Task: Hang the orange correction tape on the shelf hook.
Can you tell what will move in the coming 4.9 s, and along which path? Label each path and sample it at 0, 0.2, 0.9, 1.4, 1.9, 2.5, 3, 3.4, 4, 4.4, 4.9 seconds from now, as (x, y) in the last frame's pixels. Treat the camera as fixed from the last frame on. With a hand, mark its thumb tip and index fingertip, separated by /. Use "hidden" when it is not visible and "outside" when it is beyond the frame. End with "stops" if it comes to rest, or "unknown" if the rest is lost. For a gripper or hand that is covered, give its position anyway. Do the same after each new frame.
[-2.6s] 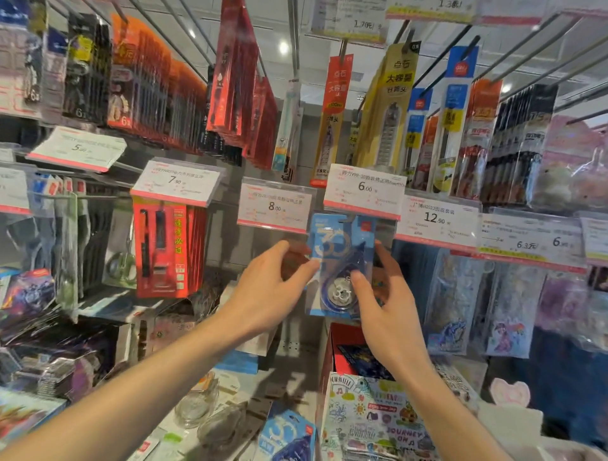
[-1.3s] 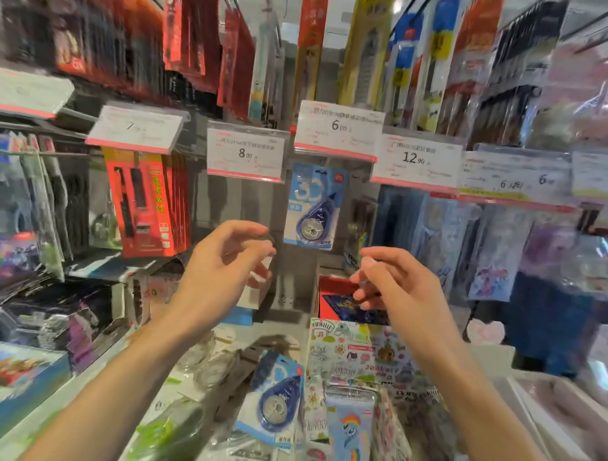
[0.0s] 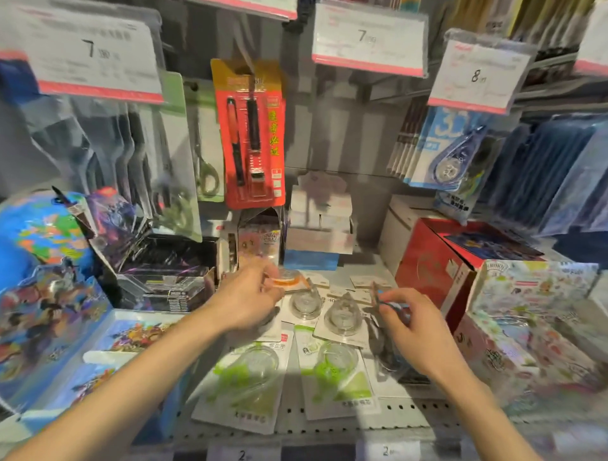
blue correction tape pack: (391, 316) (394, 317) (360, 315) (363, 311) (367, 297) (345, 292) (347, 270) (344, 266) (333, 242) (352, 231) (438, 222)
orange correction tape pack: (288, 281) (293, 281) (302, 286) (297, 292) (296, 284) (297, 292) (300, 250) (305, 260) (294, 241) (285, 222) (360, 211)
left hand: (282, 286)/(282, 276) (292, 285)/(283, 269) (301, 289)/(288, 267) (302, 297)/(287, 273) (304, 289)/(297, 263) (302, 292)/(304, 254) (310, 274)/(307, 267) (299, 254)/(310, 255) (308, 264)/(301, 239) (290, 242)/(280, 217) (364, 233)/(351, 197)
right hand: (383, 307)/(377, 300) (392, 326)/(395, 305) (359, 308)/(372, 311) (359, 314)/(376, 292) (362, 296)/(375, 277) (341, 278)/(340, 274) (352, 253)/(343, 262) (344, 249)/(350, 251) (337, 258)/(334, 251) (355, 248)/(355, 232) (451, 238)/(434, 217)

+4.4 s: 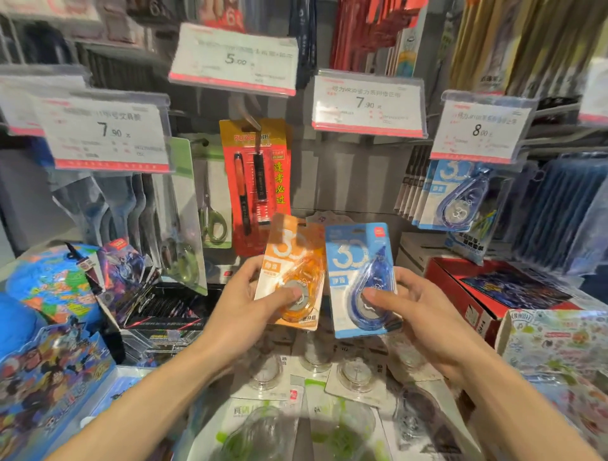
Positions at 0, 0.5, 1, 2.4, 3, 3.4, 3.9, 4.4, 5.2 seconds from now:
blue correction tape pack: (361, 279) (436, 270) (548, 262) (521, 202) (448, 172) stops
orange correction tape pack: (292, 272) (368, 262) (504, 252) (556, 160) (508, 191) (529, 237) (583, 224) (585, 196) (518, 199)
left hand: (297, 293)/(287, 266) (373, 285)/(358, 247) (505, 282)/(477, 233) (536, 197)/(520, 134) (503, 210)/(465, 182) (526, 247)/(523, 229) (592, 106)/(588, 121) outside/(597, 103) (498, 198)/(487, 176)
right hand: (365, 298)/(365, 279) (467, 291)/(446, 265) outside/(576, 261) (573, 216)/(589, 184) (512, 208)/(504, 189) (541, 252)/(525, 224) (607, 246)/(600, 209) (598, 209)/outside (540, 203)/(552, 163)

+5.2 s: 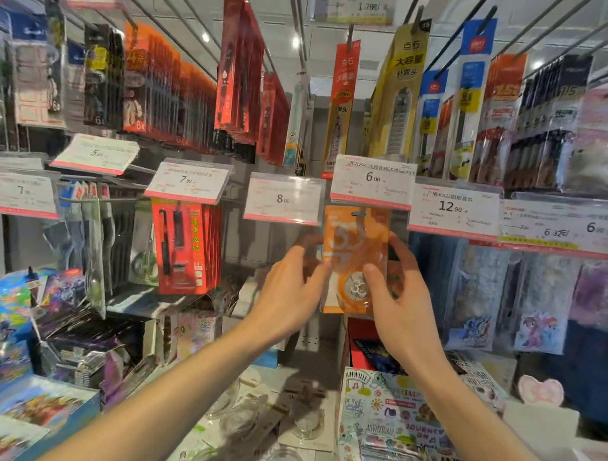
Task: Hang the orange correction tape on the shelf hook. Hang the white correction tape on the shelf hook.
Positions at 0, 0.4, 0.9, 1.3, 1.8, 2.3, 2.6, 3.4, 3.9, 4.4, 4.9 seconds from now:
orange correction tape pack: (354, 260) (349, 250) (347, 256) (351, 261) (348, 255) (342, 248) (350, 253) stops
white 40m correction tape pack: (161, 399) (161, 399) (161, 399) (161, 399) (161, 399) (161, 399) (161, 399) (161, 399) (161, 399) (166, 389) (170, 369)
white 40m correction tape pack: (242, 418) (242, 418) (242, 418) (242, 418) (242, 418) (242, 418) (242, 418) (242, 418) (242, 418) (231, 412) (230, 412)
left hand: (331, 258)/(329, 238) (324, 250)/(313, 228) (334, 232)/(318, 221) (339, 240)/(323, 222) (333, 242)/(321, 231) (329, 258)/(316, 243) (309, 278)/(300, 266) (155, 370)/(163, 364) (155, 376)/(160, 362) (173, 414)/(169, 380) (169, 388)/(171, 360)
right hand: (370, 265)/(387, 232) (364, 253)/(382, 233) (364, 235)/(363, 228) (373, 247)/(376, 231) (351, 255)/(366, 228) (380, 268)/(387, 256) (407, 300)/(403, 298) (303, 396)/(299, 388) (224, 387)/(222, 388) (208, 415)/(225, 400) (217, 401)/(229, 401)

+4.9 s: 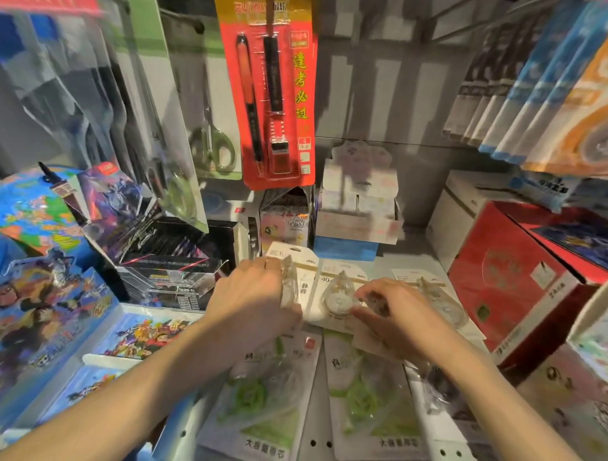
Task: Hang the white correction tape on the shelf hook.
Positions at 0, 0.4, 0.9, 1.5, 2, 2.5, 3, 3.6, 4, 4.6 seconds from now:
white 40m correction tape pack: (290, 280) (330, 274) (318, 269) (314, 277) (318, 274) (336, 265) (447, 205) outside outside outside
white 40m correction tape pack: (378, 318) (389, 329) (389, 329) (400, 296) (366, 289) (399, 279) outside outside outside outside
left hand: (297, 301)/(279, 269) (342, 308)/(323, 243) (324, 274)/(309, 248) (327, 275)/(308, 254) (335, 275)/(320, 250) (352, 271)/(336, 235) (441, 213)/(432, 144) outside outside outside
right hand: (350, 307)/(357, 303) (354, 266)/(354, 261) (372, 266)/(382, 243) (379, 304)/(398, 263) (360, 300)/(363, 253) (400, 301)/(409, 272) (605, 270)/(600, 204) outside outside (581, 128)/outside

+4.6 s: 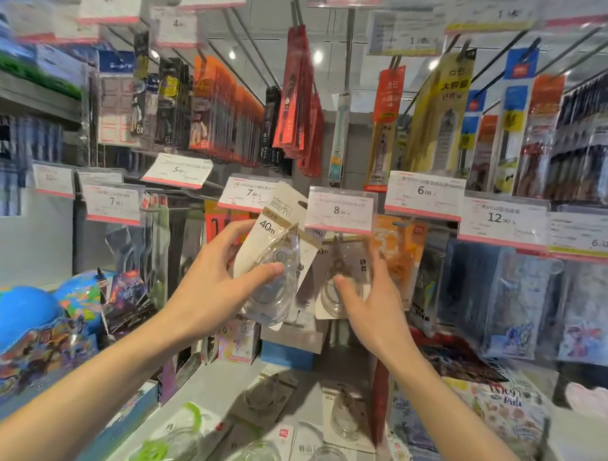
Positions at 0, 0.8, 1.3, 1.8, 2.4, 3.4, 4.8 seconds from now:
white 40m correction tape pack: (275, 257) (313, 293) (369, 304) (360, 284) (337, 274) (326, 260) (331, 250)
white 40m correction tape pack: (344, 276) hidden hidden (312, 252) stops
8.00 price tag: (340, 211) (340, 211) (340, 211) (347, 194) (341, 201) (340, 218) (340, 218)
left hand: (281, 271)/(272, 224) (304, 293)/(304, 268) (315, 241)/(315, 235) (310, 186)/(316, 208) (309, 205)/(314, 222) (323, 254)/(309, 231) (241, 325)/(244, 313)
right hand: (337, 274)/(368, 239) (327, 309)/(326, 298) (375, 315)/(385, 293) (364, 302)/(373, 273) (342, 274)/(366, 238) (335, 273)/(353, 239) (349, 349)/(344, 338)

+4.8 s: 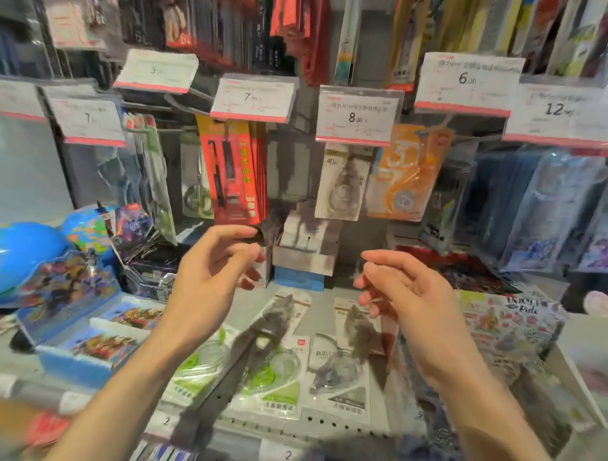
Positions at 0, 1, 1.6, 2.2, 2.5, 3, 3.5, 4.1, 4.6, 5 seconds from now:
white 40m correction tape pack: (282, 314) (274, 308) (277, 304) (287, 291) (281, 277) (272, 270) (278, 266) (260, 251) (267, 222) (320, 216)
white 40m correction tape pack: (357, 326) (357, 326) (357, 326) (357, 326) (357, 326) (364, 315) (323, 286) (319, 283) (352, 256) (396, 242)
left hand: (253, 249)/(255, 236) (282, 318)/(274, 300) (283, 318)/(267, 317) (279, 300)/(283, 283) (280, 293)/(279, 277) (279, 283)/(274, 272) (290, 277)/(286, 266) (272, 269)/(272, 251) (277, 240)/(275, 212) (323, 236)/(313, 203)
right hand: (367, 267)/(362, 257) (325, 311)/(326, 308) (320, 309)/(323, 305) (310, 297)/(318, 277) (337, 289)/(343, 272) (340, 311)/(358, 297) (293, 285)/(312, 264) (296, 286)/(313, 276) (332, 263)/(350, 242) (408, 253)/(413, 228)

